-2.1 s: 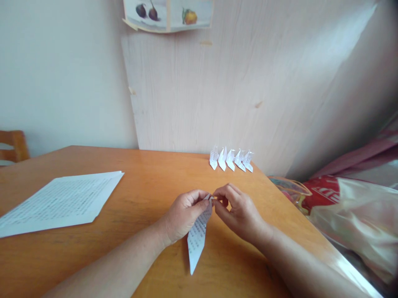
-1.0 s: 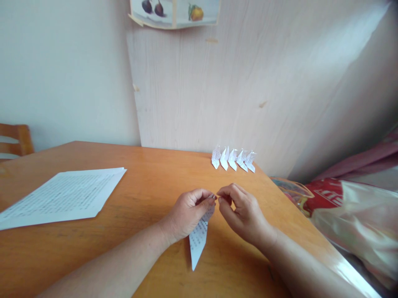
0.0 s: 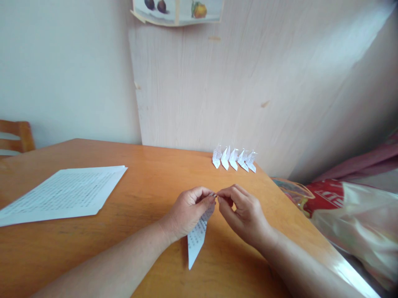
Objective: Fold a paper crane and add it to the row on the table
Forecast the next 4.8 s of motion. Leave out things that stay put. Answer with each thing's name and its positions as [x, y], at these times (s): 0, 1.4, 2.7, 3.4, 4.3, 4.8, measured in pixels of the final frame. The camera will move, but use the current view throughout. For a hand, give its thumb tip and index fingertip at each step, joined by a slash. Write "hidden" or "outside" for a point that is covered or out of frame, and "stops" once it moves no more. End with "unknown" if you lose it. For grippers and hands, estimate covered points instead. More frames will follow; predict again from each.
left hand: [218, 196]/[218, 202] [218, 198]/[218, 205] [216, 196]/[216, 202] [216, 196]/[217, 202] [209, 197]/[208, 194] [204, 195]/[203, 193]
right hand: [222, 200]/[218, 201] [222, 199]/[218, 200] [217, 197]/[218, 204] [224, 194]/[220, 198] [213, 206]/[213, 207] [209, 205]/[208, 203]

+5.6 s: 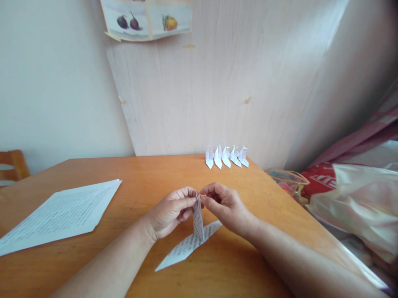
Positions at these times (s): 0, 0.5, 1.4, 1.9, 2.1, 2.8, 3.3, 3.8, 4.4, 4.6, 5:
printed paper crane: [198, 233] [199, 235] [200, 234] [199, 236] [200, 236] [200, 235] [200, 235] [200, 235] [201, 229] [200, 225] [196, 225]
left hand: [198, 199]/[198, 201] [202, 202]/[200, 205] [201, 202]/[199, 206] [201, 202]/[200, 207] [202, 203]/[200, 207] [206, 203]/[202, 209] [207, 203]/[204, 210] [206, 204]/[203, 210] [202, 201]/[201, 204] [199, 197]/[197, 200] [199, 197]/[197, 198]
right hand: [203, 199]/[202, 198] [204, 204]/[205, 204] [206, 204]/[206, 206] [206, 204]/[207, 206] [207, 203]/[207, 205] [208, 202]/[208, 206] [208, 202]/[211, 210] [208, 203]/[212, 212] [211, 195]/[212, 204] [209, 198]/[211, 204] [204, 208]/[204, 209]

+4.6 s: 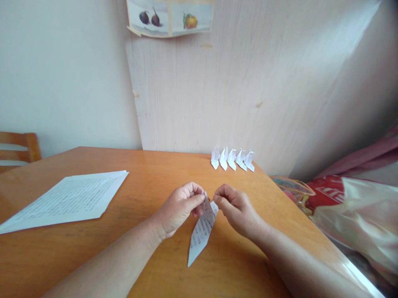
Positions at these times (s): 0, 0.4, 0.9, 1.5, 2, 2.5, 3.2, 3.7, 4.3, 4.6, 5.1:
printed paper crane: [205, 223] [200, 222] [201, 224] [201, 223] [201, 223] [201, 223] [201, 223] [201, 222] [198, 221] [202, 218] [236, 195]
left hand: [206, 195]/[204, 198] [206, 196]/[203, 196] [209, 196]/[206, 199] [213, 196]/[208, 200] [211, 196]/[207, 199] [210, 195]/[206, 199] [209, 202]/[207, 199] [197, 213]/[202, 203] [185, 194]/[187, 196] stops
right hand: [216, 197]/[217, 204] [209, 206]/[208, 208] [215, 196]/[213, 191] [214, 197]/[209, 195] [214, 197]/[209, 197] [212, 200]/[208, 200] [223, 193]/[218, 196] [227, 189]/[231, 198] [200, 233]/[203, 232] [194, 254]/[202, 243] [236, 217]/[239, 218]

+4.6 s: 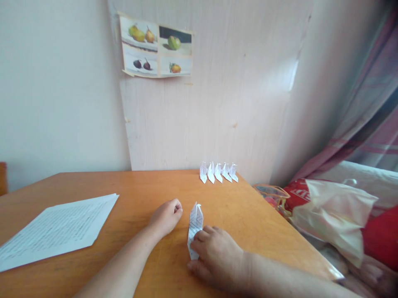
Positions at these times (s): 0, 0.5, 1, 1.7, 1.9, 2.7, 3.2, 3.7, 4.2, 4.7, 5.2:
printed paper crane: [195, 230] [224, 205] [241, 193] [242, 189] [242, 189] [243, 178] [238, 177] stops
right hand: [190, 265]/[197, 255] [226, 225]/[228, 226] [241, 205]/[244, 206] [246, 200]/[249, 200] [247, 200]/[249, 199] [246, 190]/[246, 186] [238, 186]/[240, 182] [239, 187]/[240, 191] stops

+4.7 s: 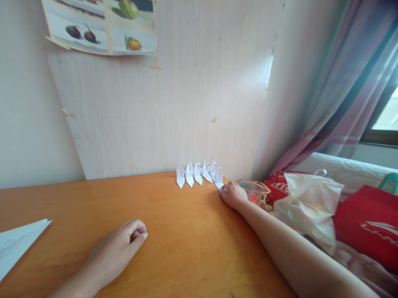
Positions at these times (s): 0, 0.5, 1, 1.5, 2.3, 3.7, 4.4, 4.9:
printed paper crane: [218, 179] [218, 179] [218, 178] [219, 178] [219, 179] [189, 216] [191, 220] [190, 223]
left hand: [146, 234]/[143, 238] [147, 233]/[144, 238] [147, 235]/[144, 238] [147, 235]/[144, 239] [147, 233]/[144, 239] [147, 234]/[144, 239] [149, 228]/[148, 235] [179, 206]/[180, 206]
right hand: [221, 190]/[223, 192] [221, 190]/[222, 192] [222, 189]/[223, 190] [223, 190]/[223, 191] [210, 197]/[213, 201] [190, 242]/[196, 245] [190, 207]/[191, 203] [190, 208]/[196, 213]

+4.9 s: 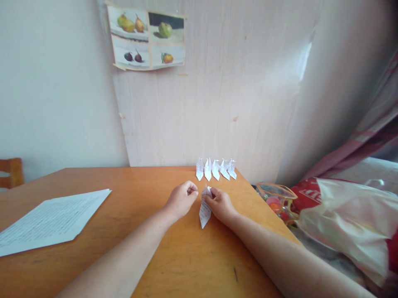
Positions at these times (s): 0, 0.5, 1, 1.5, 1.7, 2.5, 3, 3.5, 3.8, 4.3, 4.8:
left hand: [196, 192]/[197, 193] [203, 193]/[205, 191] [203, 194]/[205, 195] [206, 190]/[204, 193] [206, 190]/[204, 193] [202, 190]/[203, 193] [203, 192]/[203, 194] [196, 185]/[197, 189] [202, 188]/[200, 192] [191, 184]/[192, 189] [188, 186]/[188, 190]
right hand: [205, 196]/[210, 201] [206, 196]/[210, 201] [207, 195]/[211, 200] [205, 196]/[210, 201] [205, 197]/[211, 201] [205, 197]/[211, 202] [206, 197]/[209, 202] [205, 196]/[210, 202] [205, 198]/[209, 202] [205, 201]/[212, 197] [197, 216]/[205, 218]

